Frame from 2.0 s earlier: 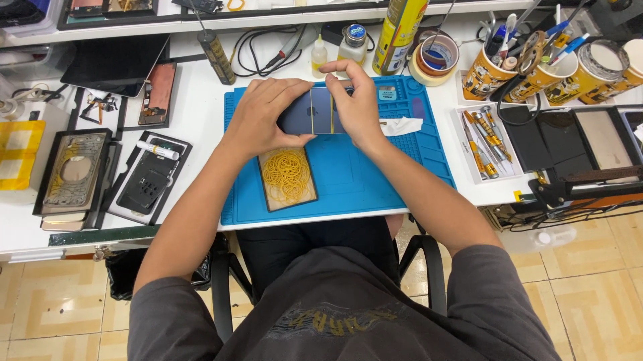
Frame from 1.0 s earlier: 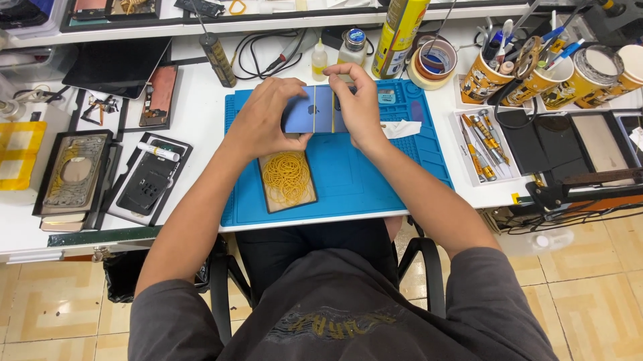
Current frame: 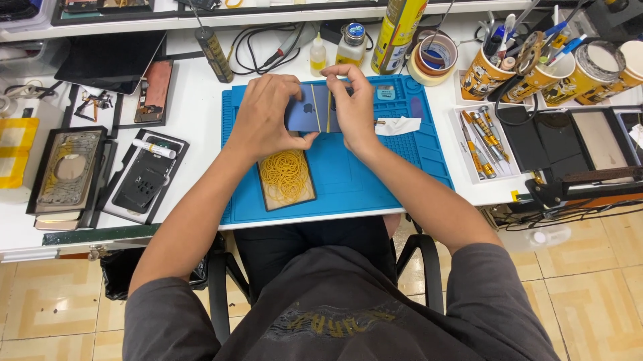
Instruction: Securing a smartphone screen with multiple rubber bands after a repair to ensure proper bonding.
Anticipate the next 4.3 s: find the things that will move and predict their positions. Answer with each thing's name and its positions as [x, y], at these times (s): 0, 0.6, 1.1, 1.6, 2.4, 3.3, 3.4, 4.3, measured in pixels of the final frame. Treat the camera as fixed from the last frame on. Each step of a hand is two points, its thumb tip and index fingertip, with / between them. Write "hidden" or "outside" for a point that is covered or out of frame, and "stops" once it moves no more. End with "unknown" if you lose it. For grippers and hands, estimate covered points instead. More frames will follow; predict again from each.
left hand: [316, 135]/[297, 96] [320, 134]/[300, 83] [319, 140]/[301, 88] [320, 140]/[308, 90] [320, 139]/[314, 90] [318, 137]/[317, 83] [319, 136]/[317, 84] [318, 143]/[306, 92]
right hand: [331, 75]/[324, 74] [326, 71]/[318, 70] [320, 75]/[312, 76] [322, 68]/[312, 79] [326, 75]/[311, 76] [331, 77]/[318, 72] [331, 78]/[318, 73] [323, 81]/[310, 78]

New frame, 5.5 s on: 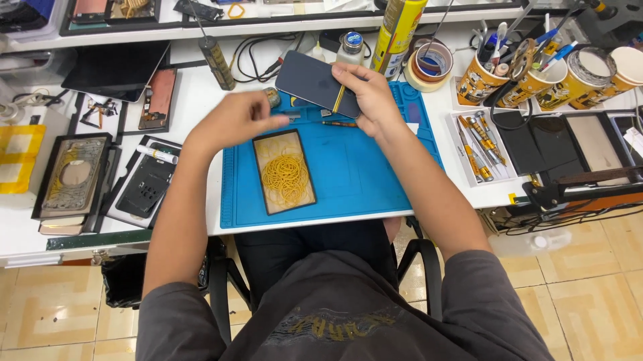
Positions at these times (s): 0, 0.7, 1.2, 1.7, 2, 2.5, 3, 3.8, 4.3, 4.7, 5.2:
blue iPhone: [318, 83] [321, 62] [319, 72] [310, 100] [299, 139] [306, 119] [345, 62] [326, 101] [323, 101] [315, 107] [315, 99]
yellow rubber band: hidden [299, 157] [292, 152] [293, 125] [294, 106] [281, 94] [336, 102] [309, 91] [316, 101] [308, 107] [309, 101]
left hand: [287, 121]/[264, 124] [295, 151]/[297, 148] [288, 144]/[288, 144] [275, 98]/[275, 97] [287, 92]/[284, 95] [250, 66]/[244, 100] [317, 126]/[314, 149] [311, 112]/[313, 85] [314, 138]/[304, 68] [310, 128]/[294, 82] [309, 127]/[301, 75]
right hand: [334, 69]/[332, 66] [337, 71]/[335, 63] [336, 68]/[331, 59] [317, 82]/[305, 67] [299, 119]/[284, 101] [308, 101]/[306, 101] [360, 48]/[345, 50] [327, 78]/[322, 72] [325, 78]/[327, 79] [321, 80]/[315, 85] [331, 67]/[327, 70]

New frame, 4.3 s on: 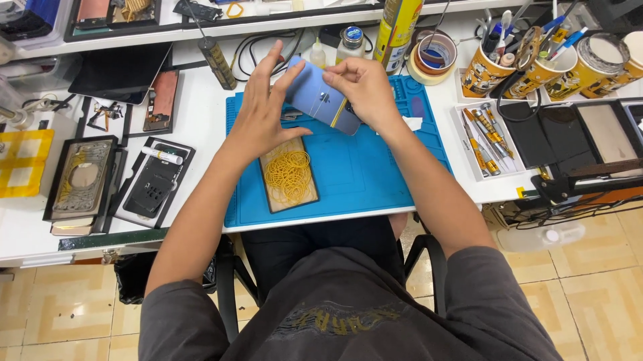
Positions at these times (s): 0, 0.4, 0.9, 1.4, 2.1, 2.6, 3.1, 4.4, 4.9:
blue iPhone: [321, 97] [313, 104] [312, 96] [309, 101] [310, 94] [309, 98] [310, 100] [299, 107] [301, 107]
yellow rubber band: [314, 98] [306, 104] [306, 98] [303, 103] [309, 94] [307, 98] [309, 101] [304, 108] [305, 108]
left hand: [314, 135]/[300, 65] [309, 125]/[291, 79] [308, 125]/[298, 72] [316, 126]/[291, 82] [305, 122]/[293, 66] [310, 122]/[293, 70] [315, 125]/[291, 78] [306, 133]/[296, 85] [307, 134]/[297, 85]
right hand: [323, 75]/[325, 75] [318, 77]/[313, 82] [327, 63]/[324, 66] [323, 74]/[322, 74] [330, 65]/[331, 64] [329, 70]/[329, 70] [327, 74]/[328, 71] [314, 79]/[310, 78] [314, 79]/[308, 75]

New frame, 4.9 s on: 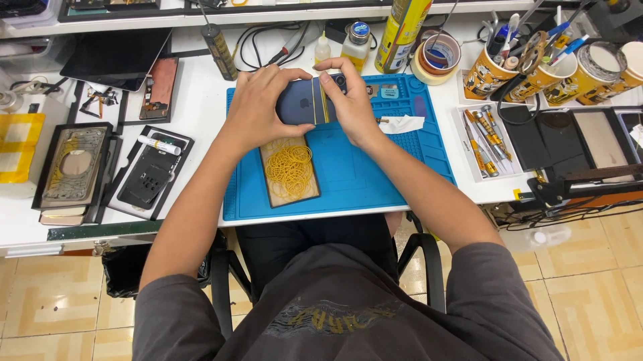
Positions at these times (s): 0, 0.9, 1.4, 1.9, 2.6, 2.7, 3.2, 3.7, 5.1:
blue iPhone: [309, 100] [312, 100] [311, 100] [312, 102] [312, 101] [310, 101] [309, 101] [311, 101] [322, 62]
left hand: [314, 128]/[307, 78] [320, 125]/[309, 76] [314, 129]/[305, 75] [319, 128]/[305, 79] [321, 125]/[304, 79] [320, 126]/[304, 78] [319, 124]/[309, 75] [319, 126]/[310, 76] [313, 161]/[315, 157]
right hand: [325, 73]/[319, 68] [330, 73]/[325, 75] [326, 71]/[323, 73] [329, 75]/[325, 76] [325, 71]/[323, 73] [325, 73]/[322, 75] [324, 74]/[318, 74] [325, 72]/[320, 70] [337, 65]/[331, 55]

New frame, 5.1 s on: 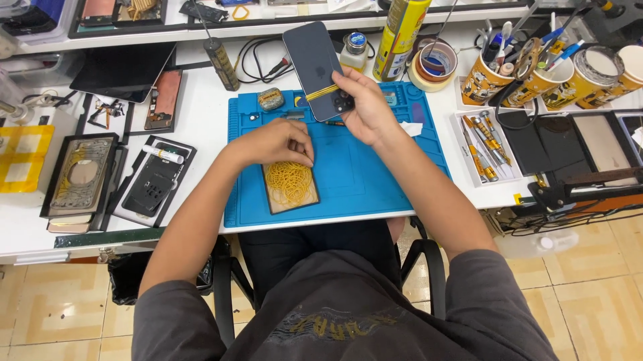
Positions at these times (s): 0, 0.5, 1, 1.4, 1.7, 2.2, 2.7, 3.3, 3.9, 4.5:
blue iPhone: [318, 71] [311, 86] [294, 136] [295, 151] [303, 132] [327, 99] [331, 120] [331, 70] [318, 88] [310, 100]
yellow rubber band: [306, 167] [290, 120] [294, 105] [295, 107] [285, 98] [329, 130] [334, 122] [332, 73] [321, 97] [316, 109]
left hand: [311, 168]/[313, 163] [298, 117]/[295, 115] [292, 92]/[290, 96] [296, 94]/[291, 98] [264, 73]/[269, 88] [314, 121]/[303, 139] [299, 98]/[314, 100] [322, 109]/[320, 72] outside outside
right hand: [334, 75]/[328, 65] [328, 73]/[319, 64] [295, 118]/[284, 109] [293, 132]/[287, 127] [303, 111]/[302, 115] [335, 80]/[330, 83] [328, 97]/[325, 95] [353, 59]/[347, 41] [336, 74]/[335, 83] [328, 81]/[329, 92]

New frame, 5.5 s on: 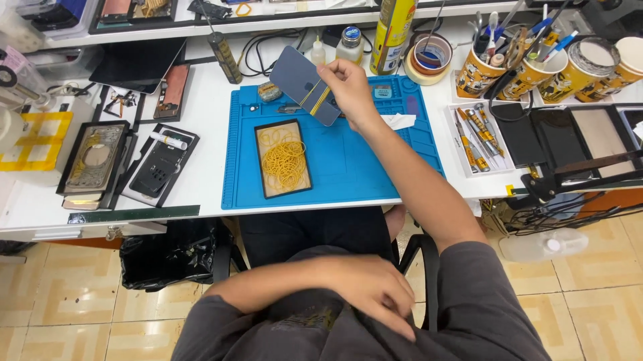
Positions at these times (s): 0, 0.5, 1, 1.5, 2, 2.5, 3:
blue iPhone: [306, 86] [315, 103] [297, 91] [298, 96] [297, 96] [293, 100] [291, 103]
yellow rubber band: [310, 94] [315, 103] [298, 91] [302, 95] [304, 95] [301, 99] [293, 103]
left hand: [408, 334]/[386, 321] [304, 122]/[310, 70] [298, 115]/[288, 64] [306, 117]/[287, 73] [307, 117]/[288, 72] [300, 123]/[293, 79] [291, 129]/[284, 82]
right hand: [320, 66]/[322, 80] [316, 74]/[320, 85] [317, 56]/[307, 64] [318, 65]/[308, 71] [318, 63]/[307, 70] [305, 68]/[297, 76] [311, 64]/[304, 69]

